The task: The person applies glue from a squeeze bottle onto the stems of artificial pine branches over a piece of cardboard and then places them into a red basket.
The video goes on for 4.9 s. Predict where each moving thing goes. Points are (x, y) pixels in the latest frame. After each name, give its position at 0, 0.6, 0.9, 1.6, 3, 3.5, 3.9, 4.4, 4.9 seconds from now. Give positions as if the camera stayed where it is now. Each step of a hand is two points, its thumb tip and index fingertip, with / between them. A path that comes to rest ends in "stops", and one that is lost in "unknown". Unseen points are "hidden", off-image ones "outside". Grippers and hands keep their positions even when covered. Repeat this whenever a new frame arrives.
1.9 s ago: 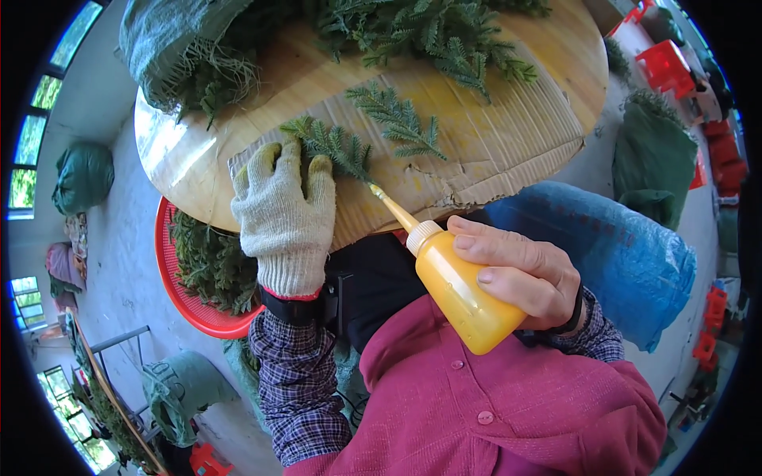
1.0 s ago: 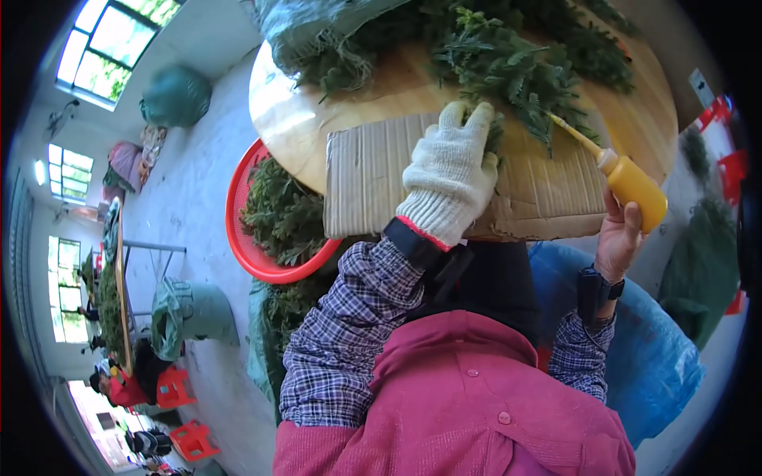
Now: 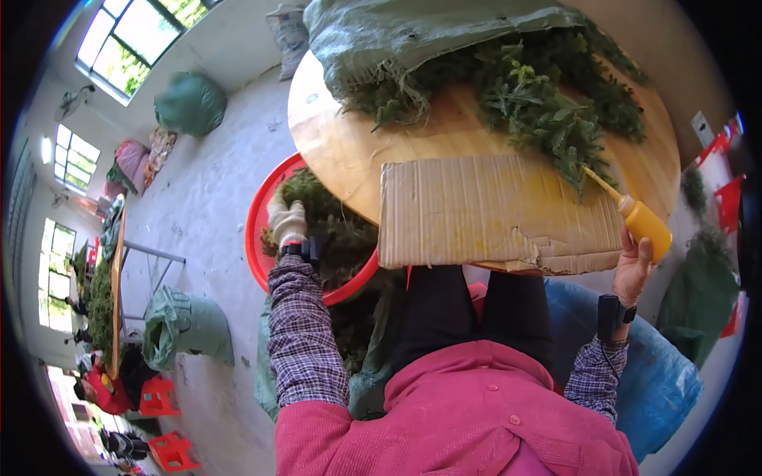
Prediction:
yellow glue squeeze bottle: (644, 227) (633, 228) (633, 226) (633, 212) (632, 225) (634, 225) (635, 225) (632, 216) (631, 226)
artificial pine sprig: hidden hidden hidden hidden (450, 81) (440, 158) (455, 176) (457, 165) (473, 174)
left hand: (299, 201)/(283, 186) (274, 208)/(252, 197) (364, 105)/(350, 85) (464, 100)/(461, 88) (424, 83)/(420, 77) (425, 180)/(415, 176) (448, 214)/(439, 204) (449, 189)/(442, 167) (462, 198)/(452, 173)
right hand: (646, 239)/(651, 220) (635, 238)/(645, 214) (634, 239)/(644, 212) (631, 224)/(641, 197) (634, 237)/(641, 208) (633, 237)/(644, 210) (633, 233)/(646, 210) (630, 224)/(643, 205) (632, 236)/(642, 210)

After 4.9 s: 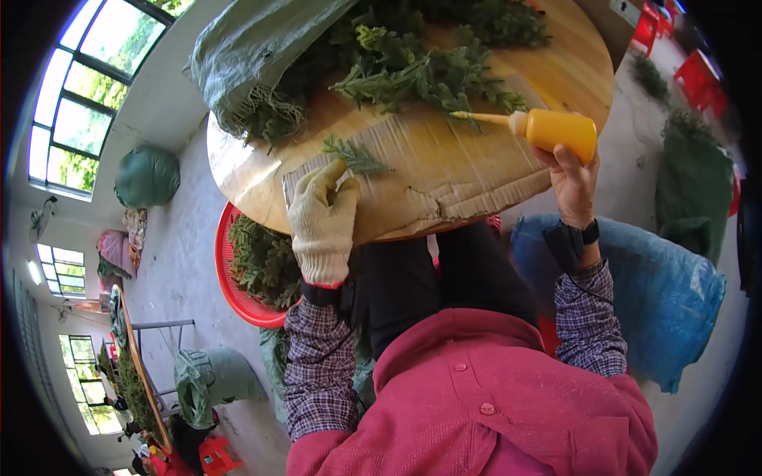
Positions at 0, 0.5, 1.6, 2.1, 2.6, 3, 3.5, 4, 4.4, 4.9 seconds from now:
yellow glue squeeze bottle: (557, 133) (524, 146) (407, 184) (405, 182) (404, 183) (408, 183) (414, 187) (420, 190) (426, 194) (436, 199)
left hand: (351, 184)/(336, 164) (364, 189)/(345, 157) (372, 192)/(352, 157) (364, 195)/(352, 155) (363, 195)/(352, 156) (365, 193)/(353, 157) stops
right hand: (561, 144)/(566, 111) (521, 171)/(536, 115) (397, 214)/(410, 154) (396, 203)/(402, 153) (395, 205)/(402, 154) (400, 203)/(406, 156) (406, 207)/(412, 158) (410, 210)/(420, 162) (417, 211)/(427, 165) (421, 224)/(440, 169)

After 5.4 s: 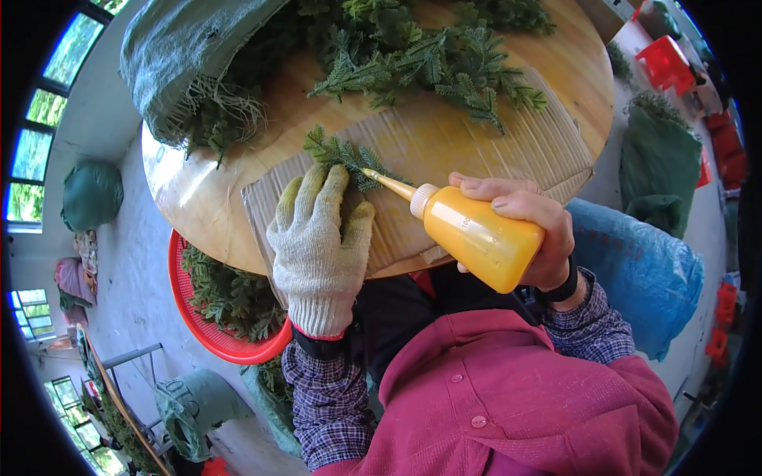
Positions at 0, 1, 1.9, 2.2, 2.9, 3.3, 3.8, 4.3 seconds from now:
yellow glue squeeze bottle: (479, 237) (506, 237) (527, 238) (534, 240) (546, 238) (564, 206) (567, 188) (553, 193)
artificial pine sprig: (343, 156) (348, 159) (352, 164) (351, 166) (349, 166) (359, 173) (209, 275) hidden
left hand: (359, 208)/(337, 171) (359, 211)/(338, 175) (354, 211)/(337, 178) (351, 211)/(334, 178) (346, 210)/(330, 181) (342, 183)/(329, 137) (218, 272)/(193, 255) (259, 171)/(229, 133)
right hand: (453, 262)/(491, 204) (479, 270)/(525, 208) (499, 274)/(547, 206) (504, 276)/(555, 208) (519, 273)/(564, 208) (544, 249)/(579, 177) (552, 234)/(577, 156) (536, 236)/(565, 161)

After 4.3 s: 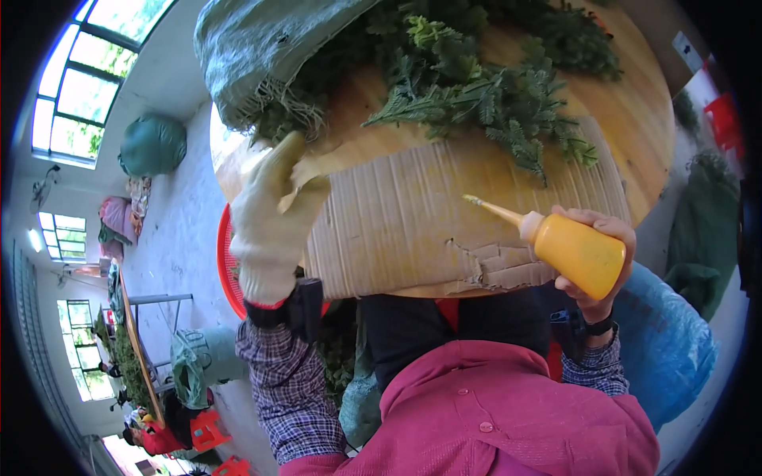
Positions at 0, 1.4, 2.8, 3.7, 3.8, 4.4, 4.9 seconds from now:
yellow glue squeeze bottle: (576, 253) (576, 250) (498, 302) (477, 298) stops
artificial pine sprig: (407, 109) (394, 220) (407, 206) stops
left hand: (312, 178)/(290, 139) (390, 237)/(361, 196) (392, 223)/(362, 185) (348, 193)/(347, 182) (358, 185)/(353, 184) (370, 187)/(363, 189) (366, 189)/(359, 186)
right hand: (549, 292)/(596, 223) (551, 293)/(597, 217) (462, 327)/(521, 286) (457, 321)/(493, 280) (458, 318)/(491, 279) (455, 316)/(490, 278) (452, 311)/(493, 280)

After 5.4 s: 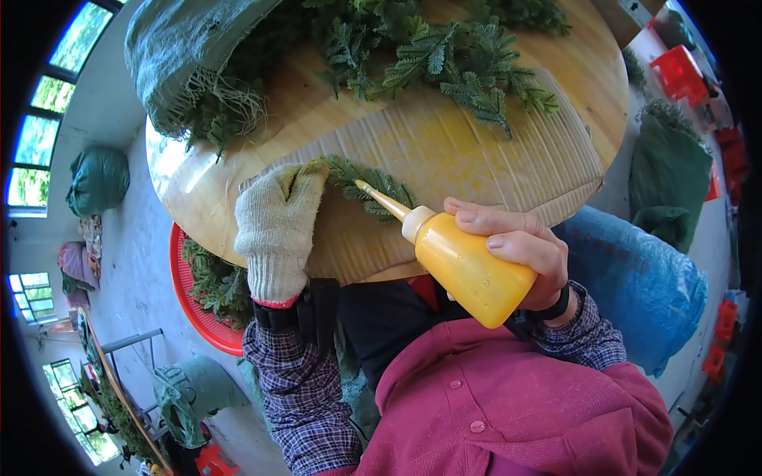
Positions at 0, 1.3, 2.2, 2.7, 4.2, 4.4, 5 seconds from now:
yellow glue squeeze bottle: (472, 267) (499, 281) (525, 292) (531, 298) (551, 302) (561, 296) (583, 281)
artificial pine sprig: (370, 187) (366, 192) (362, 194) (363, 198) (364, 202) (366, 201) (270, 242)
left hand: (316, 174)/(312, 173) (306, 177)/(300, 172) (301, 175)/(296, 172) (304, 172)/(297, 168) (302, 171)/(299, 168) (304, 170)/(298, 167) (209, 236)/(216, 227)
right hand: (447, 289)/(492, 244) (481, 306)/(522, 263) (503, 318)/(546, 271) (506, 326)/(553, 279) (535, 318)/(572, 284) unknown

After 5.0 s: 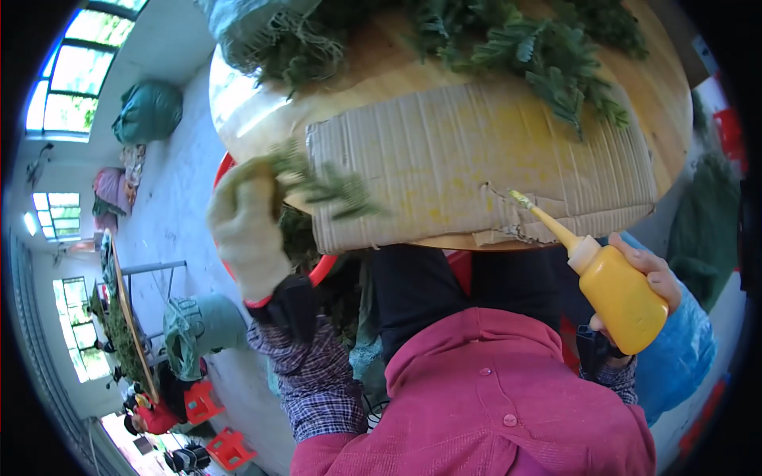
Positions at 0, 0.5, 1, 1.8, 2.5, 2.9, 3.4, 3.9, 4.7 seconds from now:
yellow glue squeeze bottle: (619, 296) (615, 287) (626, 286) (622, 289) (619, 276) (537, 247) (504, 224) (505, 225) (506, 236)
artificial pine sprig: hidden hidden (421, 51) (355, 88) (419, 141) (427, 139) stops
left hand: (266, 169)/(275, 162) (203, 187)/(192, 182) (415, 61)/(388, 54) (337, 125)/(327, 136) (410, 194)/(402, 162) (415, 189)/(410, 153) (425, 189)/(415, 152) stops
right hand: (580, 341)/(656, 281) (573, 313)/(643, 268) (583, 319)/(651, 270) (580, 323)/(648, 273) (570, 315)/(649, 253) (509, 266)/(569, 225) (472, 246)/(529, 201) (473, 248)/(527, 204) (479, 255)/(531, 218)

